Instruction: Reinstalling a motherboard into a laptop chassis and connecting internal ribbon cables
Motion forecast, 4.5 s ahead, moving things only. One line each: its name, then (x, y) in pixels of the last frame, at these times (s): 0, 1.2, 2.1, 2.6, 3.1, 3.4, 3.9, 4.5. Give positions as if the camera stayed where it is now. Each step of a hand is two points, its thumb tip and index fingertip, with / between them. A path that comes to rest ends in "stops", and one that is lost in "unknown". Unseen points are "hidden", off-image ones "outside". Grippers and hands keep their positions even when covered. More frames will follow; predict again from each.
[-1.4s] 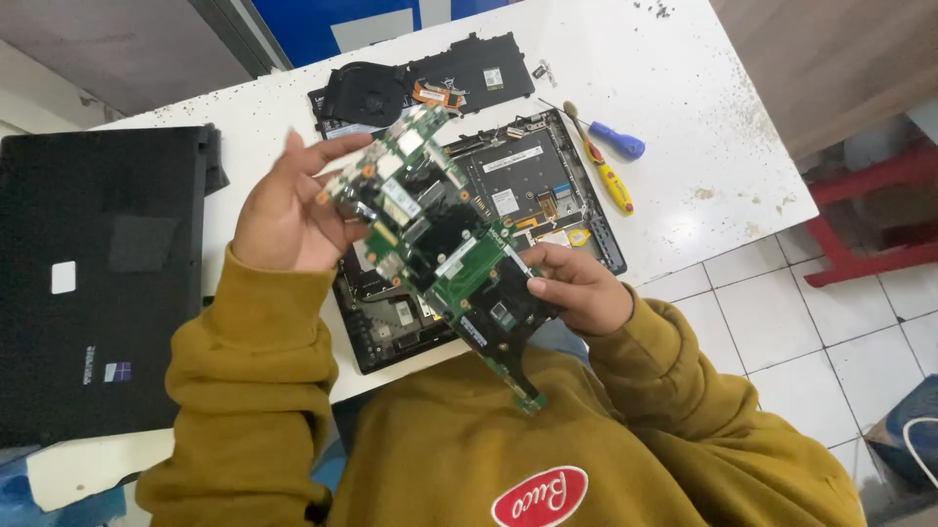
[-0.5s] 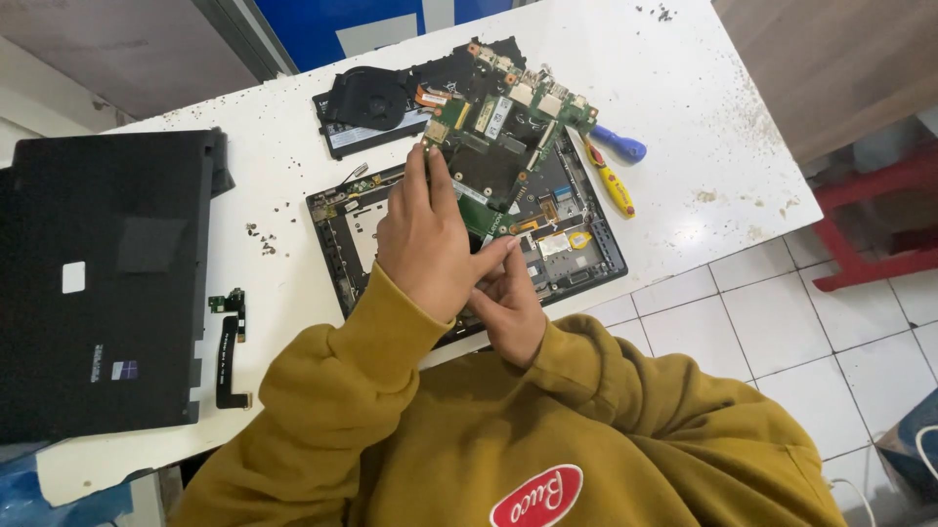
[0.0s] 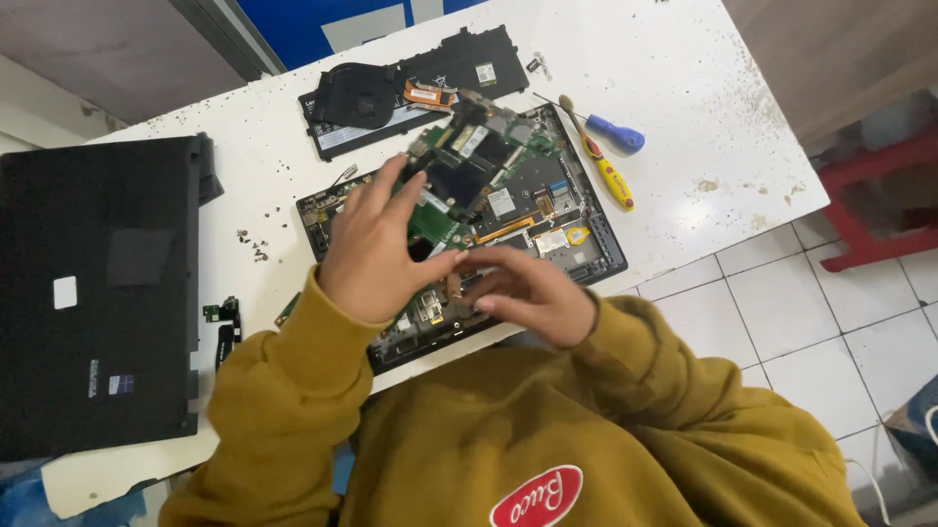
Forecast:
green laptop motherboard: (444, 198) (455, 208) (471, 189) stops
left hand: (461, 253)/(422, 175) (469, 260)/(464, 203) (477, 237)/(477, 185) (477, 241)/(475, 190) (478, 243)/(477, 193) (477, 242)/(476, 192) stops
right hand: (478, 305)/(460, 261) (515, 85)/(494, 98) (546, 109)/(546, 112) (562, 138)/(556, 138) (573, 130)/(558, 127) (588, 121)/(561, 126) (589, 151)/(555, 144) (596, 156)/(556, 143)

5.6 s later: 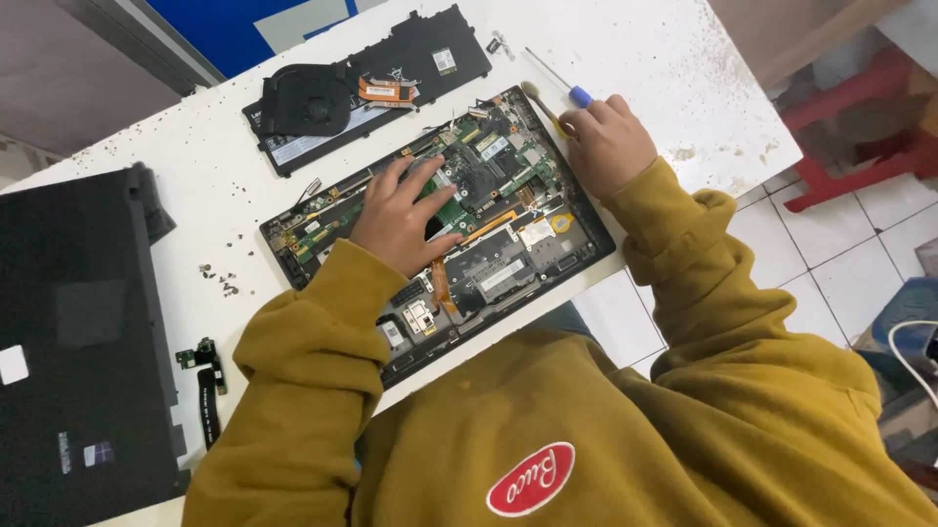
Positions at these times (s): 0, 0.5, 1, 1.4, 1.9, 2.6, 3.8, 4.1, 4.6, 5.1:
green laptop motherboard: (443, 190) (444, 190) (451, 181) (450, 179) (448, 180) (447, 177) (439, 179) (439, 180) (445, 176) (448, 172)
blue-handled screwdriver: (579, 95) (578, 94) (584, 90) (593, 86) (592, 77) (594, 88) stops
left hand: (459, 235)/(453, 192) (463, 233)/(459, 188) (469, 227)/(468, 179) (470, 227)/(469, 178) (470, 226)/(471, 178) (470, 222)/(471, 174) (477, 225)/(465, 178) (474, 226)/(463, 182) (474, 227)/(463, 181) (469, 213)/(467, 178)
right hand: (570, 134)/(563, 128) (570, 123)/(568, 113) (574, 122)/(563, 121) (567, 131)/(557, 125) (549, 123)/(537, 116) (549, 118)/(533, 113) (462, 132)/(443, 102) (437, 111)/(442, 108) (476, 100)/(460, 90) (545, 186)/(537, 188)

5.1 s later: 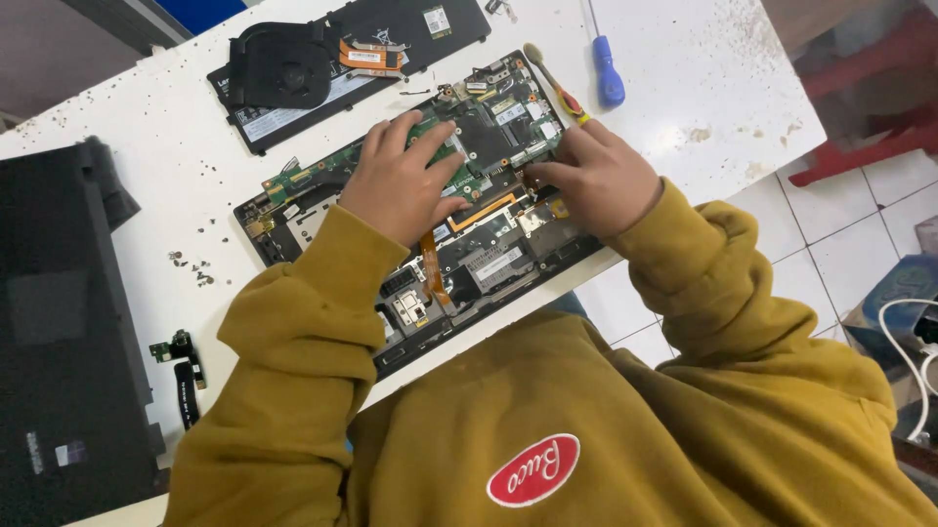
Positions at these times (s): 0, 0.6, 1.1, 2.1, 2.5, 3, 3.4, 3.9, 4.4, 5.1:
right hand: (546, 170)/(536, 172) (512, 192)/(506, 172) (512, 191)/(517, 177) (535, 194)/(535, 168) (537, 193)/(538, 173) (539, 186)/(543, 169) (539, 178)/(543, 172) (537, 190)/(546, 176) (524, 198)/(520, 170) (541, 190)/(523, 168)

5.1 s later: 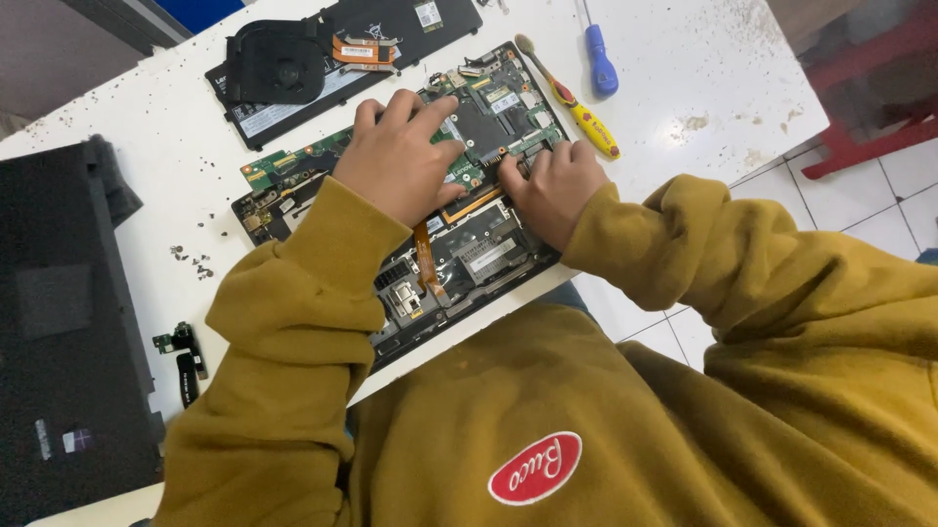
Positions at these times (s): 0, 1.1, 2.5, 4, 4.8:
left hand: (461, 190)/(452, 154) (462, 199)/(459, 153) (474, 202)/(467, 153) (443, 194)/(415, 144) (443, 190)/(416, 140)
right hand: (534, 180)/(516, 157) (536, 199)/(528, 160) (567, 114)/(545, 96) (536, 74)/(524, 56) (542, 74)/(527, 53)

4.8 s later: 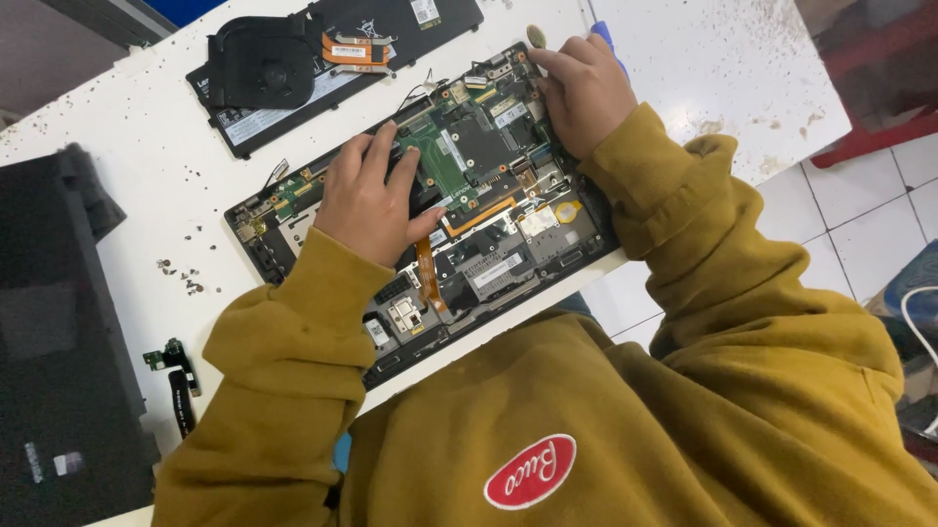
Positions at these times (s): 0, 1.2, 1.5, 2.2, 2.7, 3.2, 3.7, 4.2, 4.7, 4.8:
left hand: (440, 203)/(411, 151) (424, 222)/(375, 168) (415, 218)/(374, 163) (418, 221)/(376, 168) (418, 222)/(378, 171) (418, 224)/(380, 172) (423, 225)/(381, 175) (420, 226)/(378, 171) stops
right hand: (546, 76)/(530, 54) (553, 75)/(531, 56) (551, 76)/(531, 53) (553, 74)/(523, 61) (548, 75)/(531, 72) (548, 94)/(528, 71) (550, 92)/(527, 73) (544, 91)/(527, 64) (446, 278)/(421, 269) (425, 297)/(410, 273)

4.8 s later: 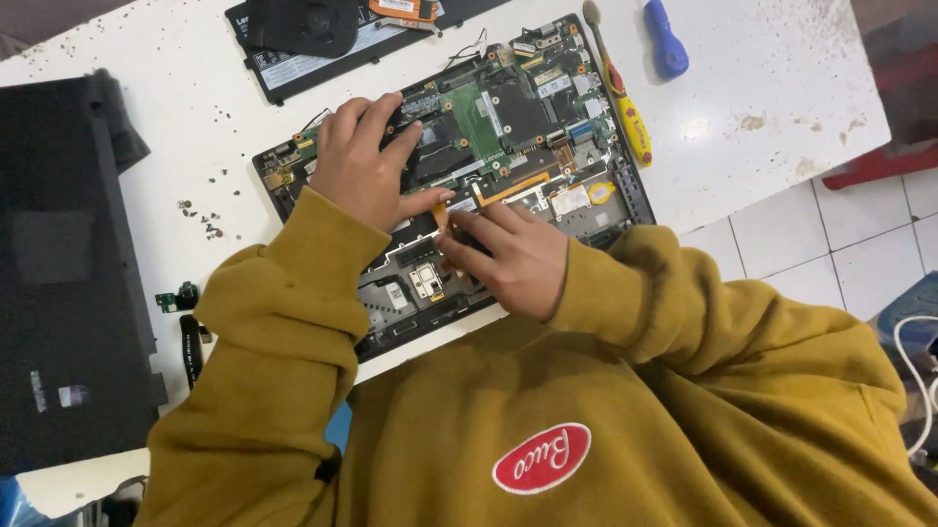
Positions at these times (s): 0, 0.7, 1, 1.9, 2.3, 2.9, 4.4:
right hand: (453, 262)/(440, 236) (577, 225)/(555, 233) (641, 137)/(637, 129) (622, 136)/(616, 124) (620, 138)/(615, 123) (605, 63)/(566, 39) (602, 52)/(583, 9)

